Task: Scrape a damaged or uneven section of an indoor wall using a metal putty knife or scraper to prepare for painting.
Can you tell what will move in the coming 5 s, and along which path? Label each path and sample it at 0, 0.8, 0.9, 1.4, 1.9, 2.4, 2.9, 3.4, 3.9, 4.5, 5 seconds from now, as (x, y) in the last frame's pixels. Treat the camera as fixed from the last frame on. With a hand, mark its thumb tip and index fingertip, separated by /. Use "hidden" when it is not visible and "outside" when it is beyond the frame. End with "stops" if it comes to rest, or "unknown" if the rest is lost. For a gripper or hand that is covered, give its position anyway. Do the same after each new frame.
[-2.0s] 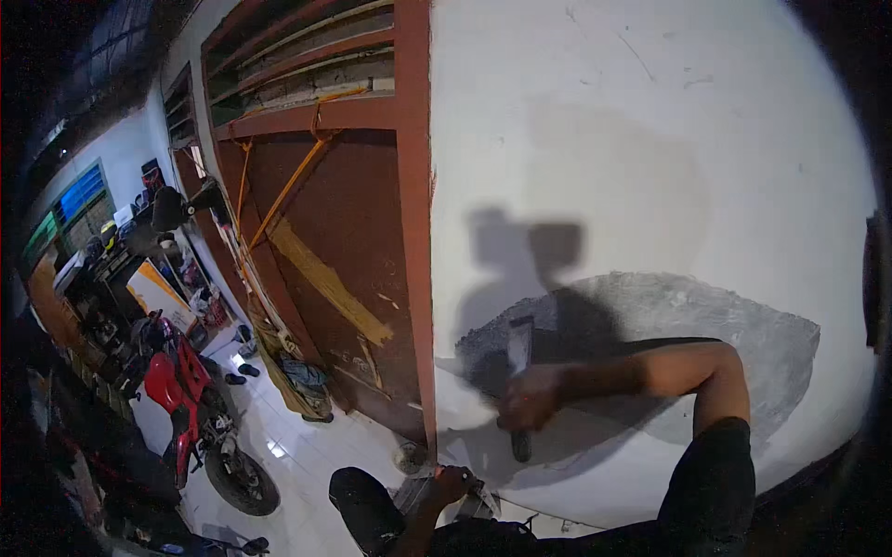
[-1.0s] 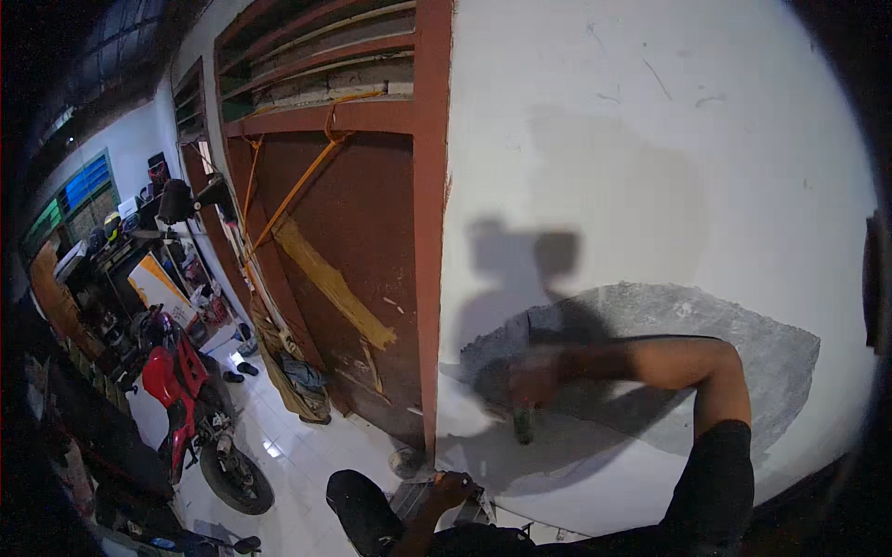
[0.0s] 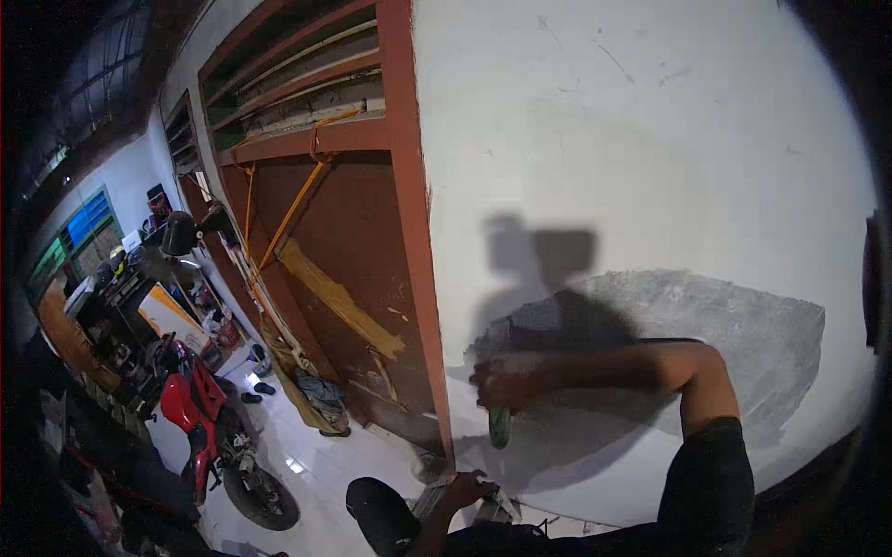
metal putty knife with green handle: (498, 394) (509, 428) (538, 415) (533, 421) (521, 405) (517, 378) (528, 440) (523, 377) (531, 422) (538, 424) (529, 412)
left hand: (491, 485)/(484, 476) (530, 413)/(517, 424) (569, 423)/(559, 424) (544, 449)/(547, 440) (535, 428)/(547, 419) (534, 410)/(528, 403) (533, 455)/(529, 449) (550, 418)/(539, 412) (547, 405)/(534, 401) (549, 422)/(546, 417) (544, 429)/(538, 422)
right hand: (504, 411)/(481, 397) (534, 459)/(535, 445) (551, 455)/(547, 445) (531, 468)/(532, 465) (518, 471)/(518, 467) (517, 501)/(518, 492) (518, 506)/(521, 502) (517, 510)/(521, 506) (515, 511)/(519, 509) (516, 511)/(519, 510) (524, 512)/(527, 514)

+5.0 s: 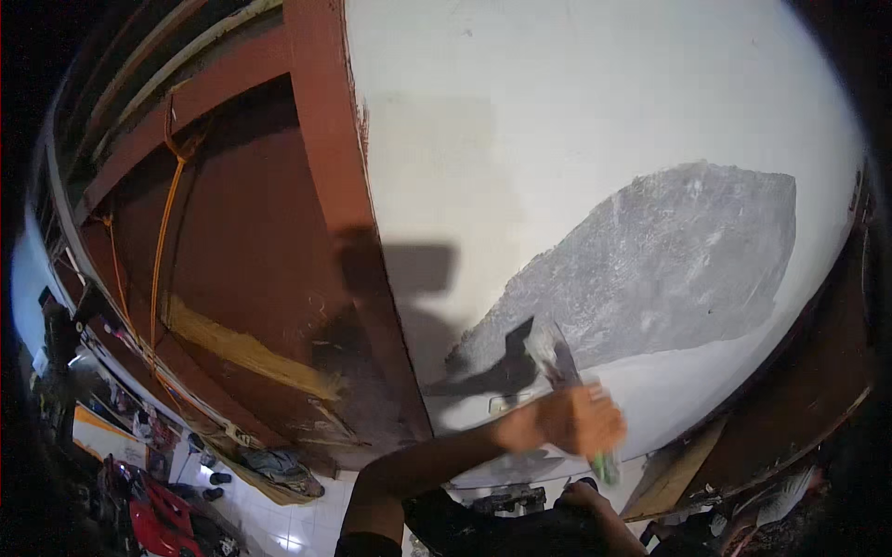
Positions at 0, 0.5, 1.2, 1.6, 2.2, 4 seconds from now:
metal putty knife with green handle: (573, 398) (565, 373) (517, 369) (541, 408) (524, 396) (563, 350)
left hand: (602, 408)/(594, 404) (596, 390)/(589, 384) (561, 387)/(556, 388) (563, 402)/(550, 400) (546, 388)/(535, 389) (535, 474)/(532, 484)
right hand: (561, 496)/(564, 495) (571, 500)/(573, 500) (560, 479)/(559, 482) (564, 483)/(562, 482) (565, 484)/(563, 483) (550, 364)/(555, 364)

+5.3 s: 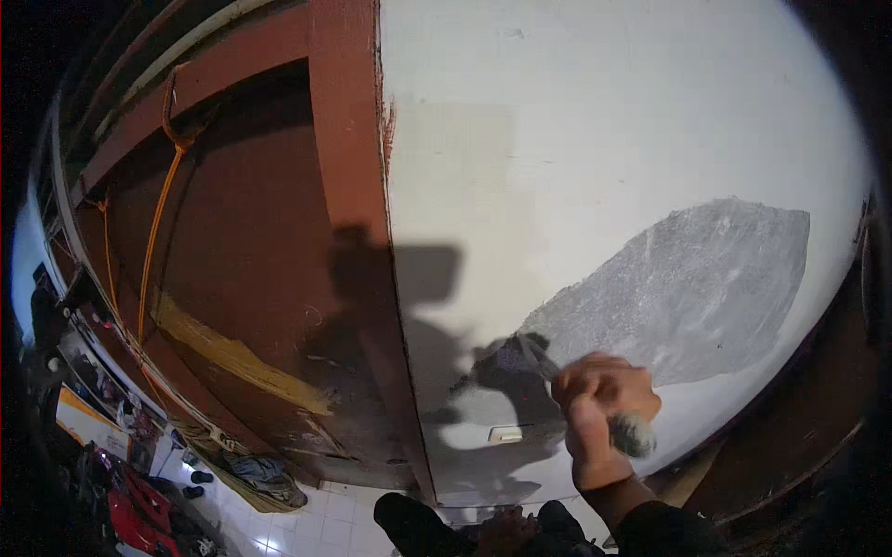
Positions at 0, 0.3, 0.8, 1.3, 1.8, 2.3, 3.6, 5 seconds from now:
metal putty knife with green handle: (578, 391) (582, 375) (650, 425) (559, 382) (611, 415) (561, 432) (598, 425) (582, 427)
right hand: (596, 419)/(595, 421) (582, 398)/(596, 395) (677, 455)/(672, 452) (554, 379)/(577, 399) (597, 424)/(600, 422) (579, 458)/(593, 452) (587, 428)/(582, 421) (597, 449)/(598, 436)

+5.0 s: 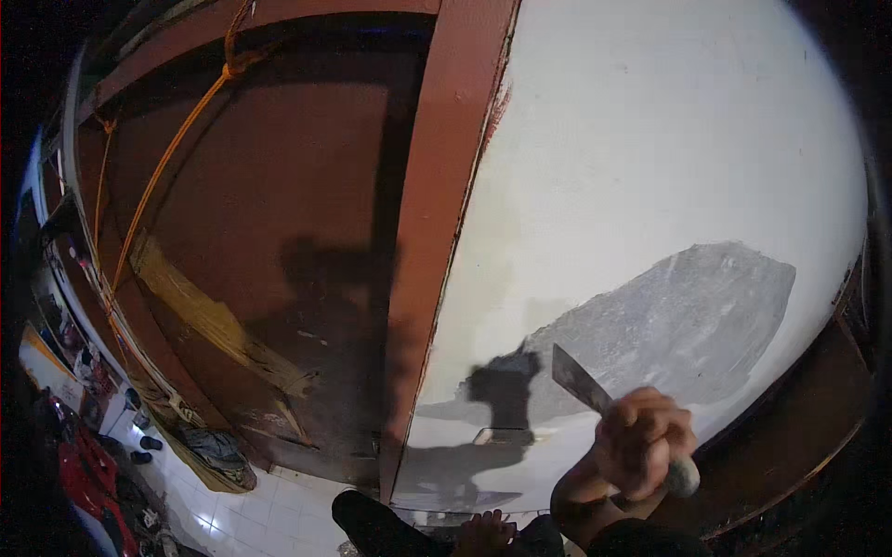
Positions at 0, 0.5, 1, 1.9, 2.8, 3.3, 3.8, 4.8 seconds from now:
metal putty knife with green handle: (619, 418) (576, 409) (570, 433) (567, 439) (592, 437) (590, 401) (558, 412) (576, 413)
right hand: (637, 435)/(628, 428) (581, 425)/(590, 430) (594, 444)/(607, 449) (595, 466)/(611, 466) (593, 446)/(604, 452) (576, 400)/(587, 421) (553, 409)/(561, 424) (581, 445)/(591, 430)

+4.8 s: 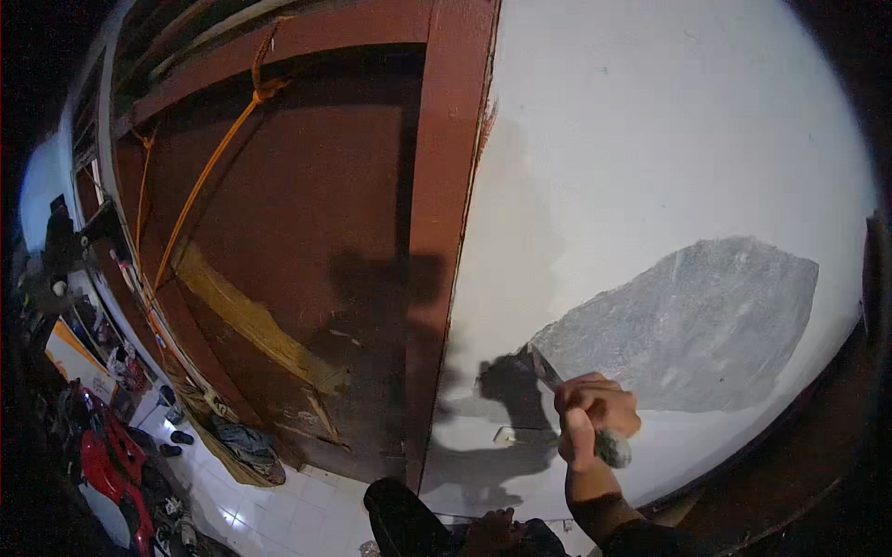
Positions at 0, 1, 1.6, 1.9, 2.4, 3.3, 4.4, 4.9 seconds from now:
metal putty knife with green handle: (573, 405) (573, 429) (537, 402) (538, 401) (493, 432) (508, 464) (489, 452) (489, 445)
right hand: (575, 436)/(589, 424) (570, 442)/(575, 446) (541, 417)/(541, 415) (536, 402)/(547, 411) (494, 433)/(507, 447) (494, 489)/(483, 480) (471, 478)/(470, 468) (468, 454)/(465, 449)

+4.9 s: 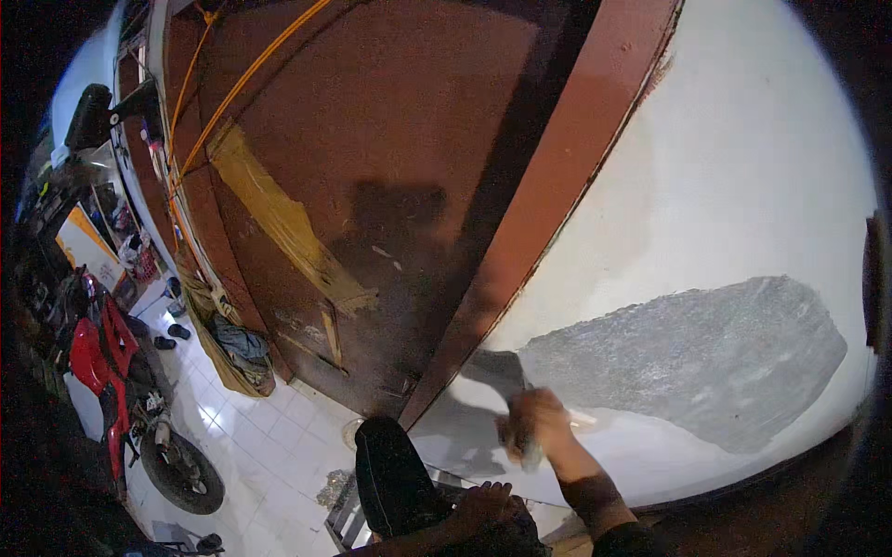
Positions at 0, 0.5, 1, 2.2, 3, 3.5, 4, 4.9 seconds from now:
metal putty knife with green handle: (528, 418) (542, 457) (519, 415) (534, 464) (506, 436) (557, 461) (604, 468) (613, 456)
left hand: (512, 507)/(500, 495) (512, 506)/(500, 494) (513, 504)/(503, 495) (510, 507)/(499, 498) (504, 507)/(494, 500) (516, 499)/(504, 489) (463, 371)/(441, 353) (621, 270)/(603, 241)
right hand: (504, 423)/(500, 416) (519, 463)/(525, 465) (495, 431)/(498, 428) (496, 462)/(502, 451) (484, 449)/(487, 444) (546, 459)/(548, 464) (596, 463)/(598, 463) (611, 454)/(601, 467)

